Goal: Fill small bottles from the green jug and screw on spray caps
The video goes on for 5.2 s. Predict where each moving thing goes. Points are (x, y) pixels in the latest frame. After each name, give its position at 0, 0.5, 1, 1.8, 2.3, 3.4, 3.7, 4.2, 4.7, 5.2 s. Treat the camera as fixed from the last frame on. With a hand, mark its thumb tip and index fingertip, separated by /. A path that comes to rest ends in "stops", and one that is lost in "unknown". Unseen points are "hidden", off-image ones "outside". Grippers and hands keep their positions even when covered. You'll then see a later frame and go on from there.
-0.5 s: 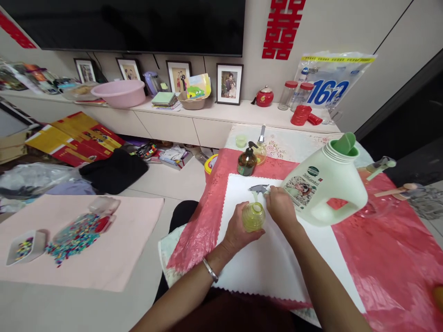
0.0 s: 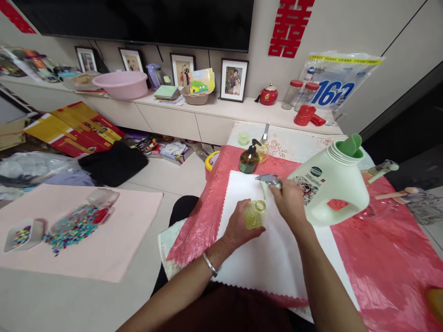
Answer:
small ribbed yellow bottle: (255, 214) (255, 215) (256, 214) (253, 216) hidden (250, 220) (249, 218) (250, 218) (256, 226) (256, 228)
grey and green trigger spray cap: (269, 181) (334, 172) (281, 191) (265, 208) stops
left hand: (265, 231)/(249, 200) (266, 231)/(250, 201) (266, 232)/(251, 201) (264, 228)/(260, 213) unknown
right hand: (272, 186)/(275, 183) (310, 174)/(312, 160) (272, 193)/(269, 182) (263, 210)/(258, 198) (264, 210)/(260, 196) (265, 213)/(261, 201) (267, 212)/(261, 201) (263, 211)/(260, 202) (260, 211)/(260, 204) (265, 213)/(259, 205)

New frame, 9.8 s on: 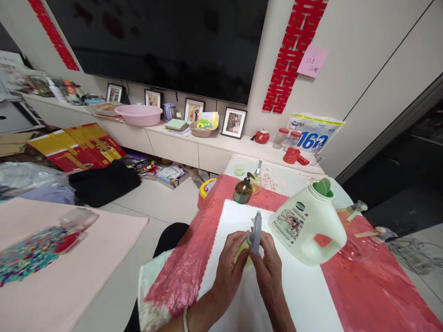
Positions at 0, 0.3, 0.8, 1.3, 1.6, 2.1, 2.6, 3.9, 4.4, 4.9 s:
grey and green trigger spray cap: (256, 234) (256, 236) (257, 236) (258, 236) (258, 236) (258, 237) (259, 240) (255, 246) stops

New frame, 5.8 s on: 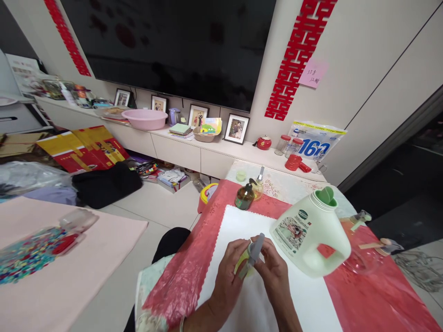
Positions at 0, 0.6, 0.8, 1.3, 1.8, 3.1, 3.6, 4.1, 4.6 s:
grey and green trigger spray cap: (255, 251) (254, 248) (254, 246) (254, 246) (253, 246) (252, 245) stops
left hand: (248, 260)/(252, 242) (249, 258)/(252, 244) (249, 258)/(252, 244) (247, 258)/(251, 244) (247, 257)/(251, 244) (247, 257)/(251, 243) (246, 258)/(250, 243) (254, 263)/(246, 242) (257, 265)/(243, 241)
right hand: (254, 255)/(252, 243) (252, 255)/(252, 244) (251, 255)/(253, 243) (254, 255)/(252, 243) (253, 255)/(251, 242) (250, 253)/(248, 240) (250, 252)/(248, 239) (251, 250)/(248, 238) (244, 251)/(241, 235)

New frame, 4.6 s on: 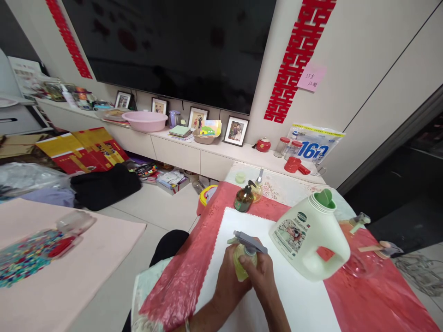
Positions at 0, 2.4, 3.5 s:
small ribbed yellow bottle: (242, 264) (261, 274) (381, 298)
grey and green trigger spray cap: (250, 244) (280, 256) (421, 288)
left hand: (256, 268)/(242, 244) (257, 281)/(252, 252) (249, 276)/(254, 260)
right hand: (243, 254)/(240, 237) (258, 273)/(265, 250) (382, 283)/(388, 282)

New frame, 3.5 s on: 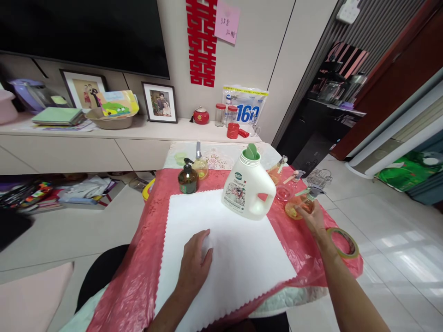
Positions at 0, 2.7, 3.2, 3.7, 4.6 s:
dark green pump bottle: (188, 179) (187, 176) (202, 223) stops
left hand: (207, 248)/(209, 232) (195, 186)/(183, 173) (208, 238)/(194, 211) (211, 239)/(193, 211) (211, 234)/(193, 214)

